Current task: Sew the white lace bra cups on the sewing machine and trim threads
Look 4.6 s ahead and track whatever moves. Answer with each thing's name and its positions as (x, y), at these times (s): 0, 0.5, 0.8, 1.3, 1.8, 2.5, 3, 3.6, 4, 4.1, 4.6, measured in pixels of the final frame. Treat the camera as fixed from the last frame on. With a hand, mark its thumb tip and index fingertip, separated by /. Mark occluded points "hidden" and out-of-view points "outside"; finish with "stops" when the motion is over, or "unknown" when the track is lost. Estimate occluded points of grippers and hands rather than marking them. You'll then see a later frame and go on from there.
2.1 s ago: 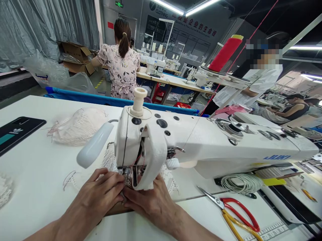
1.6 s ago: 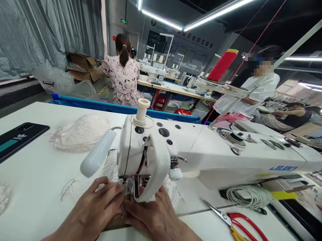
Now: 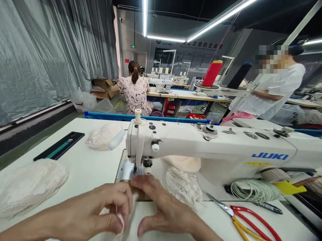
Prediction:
white lace bra cup with mesh lining: (132, 218) (131, 200) (134, 194) (138, 179) (136, 181) (136, 180) (136, 180) (134, 175) (132, 180) (132, 179) (128, 158)
left hand: (117, 213)/(120, 226) (115, 185)/(126, 191) (121, 187)/(131, 189) (127, 175)/(133, 176) (129, 182)/(135, 185) (128, 185)/(135, 185) (131, 183)/(137, 182) (131, 177)/(136, 178) (131, 180)/(135, 178) (130, 180)/(136, 178) (128, 186)/(135, 181)
right hand: (132, 231)/(131, 189) (142, 186)/(141, 188) (140, 189)/(142, 191) (135, 190)/(147, 181) (139, 187)/(139, 191) (135, 192)/(139, 192) (136, 205)/(138, 189) (129, 199)/(137, 171) (133, 195)/(135, 186) (133, 200)/(135, 184) (133, 187)/(138, 173)

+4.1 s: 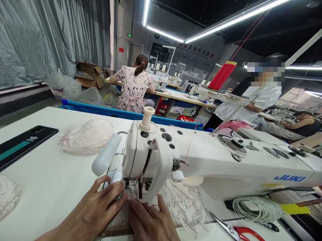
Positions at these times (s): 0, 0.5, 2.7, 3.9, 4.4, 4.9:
white lace bra cup with mesh lining: (123, 201) (119, 169) hidden hidden hidden hidden
left hand: (120, 201)/(128, 196) (116, 211)/(127, 201) unknown
right hand: outside/(127, 208) (124, 214)/(132, 191) unknown

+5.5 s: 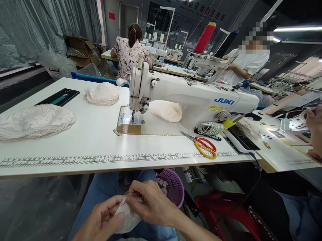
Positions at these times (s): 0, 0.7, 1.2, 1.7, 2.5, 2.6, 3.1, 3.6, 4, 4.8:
white lace bra cup with mesh lining: (126, 217) (121, 224) (110, 228) (114, 230) (106, 218) (108, 210) (120, 218) (115, 219) (120, 222) (113, 230)
left hand: (123, 207)/(131, 197) (116, 213)/(118, 227) (105, 215)/(104, 229) (112, 231)/outside (115, 203)/(111, 215) (114, 190)/(113, 197) (108, 203)/(107, 185) (116, 214)/(107, 230) (114, 228)/(106, 235) (111, 224)/outside
right hand: (129, 199)/(131, 200) (133, 225)/(137, 214) (119, 238)/(123, 222) (127, 235)/(130, 228) (125, 203)/(121, 197) (106, 223)/(114, 192) (122, 207)/(119, 216) (117, 229)/(116, 215) (123, 219)/(122, 224) (123, 224)/(121, 221)

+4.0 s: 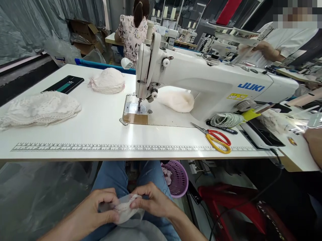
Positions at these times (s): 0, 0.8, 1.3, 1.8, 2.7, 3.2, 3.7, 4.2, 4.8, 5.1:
white lace bra cup with mesh lining: (127, 208) (120, 215) (120, 219) (119, 217) (118, 223) (121, 222) (121, 222) (118, 220) stops
left hand: (121, 213)/(114, 218) (119, 209)/(109, 227) (112, 225)/(116, 229) (108, 231)/(107, 233) (118, 224)/(109, 235) (117, 227)/(110, 236) (117, 224)/(107, 236) (116, 224)/(108, 234) (113, 221)/(103, 229) (115, 218)/(106, 228)
right hand: (129, 207)/(129, 209) (130, 211)/(128, 207) (131, 210)/(131, 208) (124, 217)/(125, 213) (126, 227)/(124, 217) (122, 228)/(122, 222) (121, 230)/(122, 220) (118, 231)/(123, 220) (121, 226)/(123, 218) (120, 221)/(124, 218)

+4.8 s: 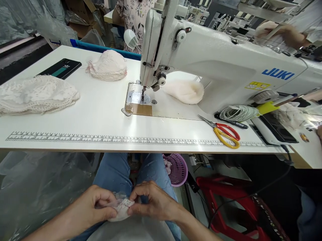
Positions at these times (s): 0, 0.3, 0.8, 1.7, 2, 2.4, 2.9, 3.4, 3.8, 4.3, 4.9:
white lace bra cup with mesh lining: (121, 208) (123, 208) (127, 205) (121, 215) (119, 218) (124, 214) (126, 216) (127, 214) (126, 213) (129, 207) (129, 208)
left hand: (116, 211)/(107, 218) (119, 208)/(110, 217) (125, 210)/(119, 217) (115, 219)/(128, 216) (114, 215)/(127, 219) (112, 227)/(111, 238) (118, 220)/(110, 232) (124, 217)/(117, 223) (125, 219)/(119, 221) (130, 210)/(121, 216) (134, 204)/(123, 210)
right hand: (125, 218)/(127, 209) (124, 213)/(127, 208) (126, 219)/(130, 207) (132, 206)/(139, 203) (133, 204)/(137, 202) (130, 208)/(135, 204) (130, 222)/(133, 211) (126, 224)/(129, 211) (127, 220)/(129, 213) (130, 215)/(133, 207) (129, 219)/(132, 204)

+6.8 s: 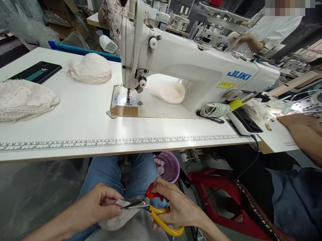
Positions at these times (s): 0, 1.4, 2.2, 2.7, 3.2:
white lace bra cup with mesh lining: (118, 215) (121, 210) (122, 209) (118, 203) (122, 200)
scissors with red and yellow handles: (153, 209) (151, 204) (161, 195) (191, 132) (186, 130)
left hand: (127, 210)/(127, 216) (128, 203)/(118, 210) (130, 204)/(128, 210) (125, 198)/(123, 202) (127, 196)/(121, 195)
right hand: (150, 228)/(149, 199) (149, 224)/(151, 199) (153, 206)/(160, 195) (192, 133)/(191, 130) (116, 205)/(123, 197)

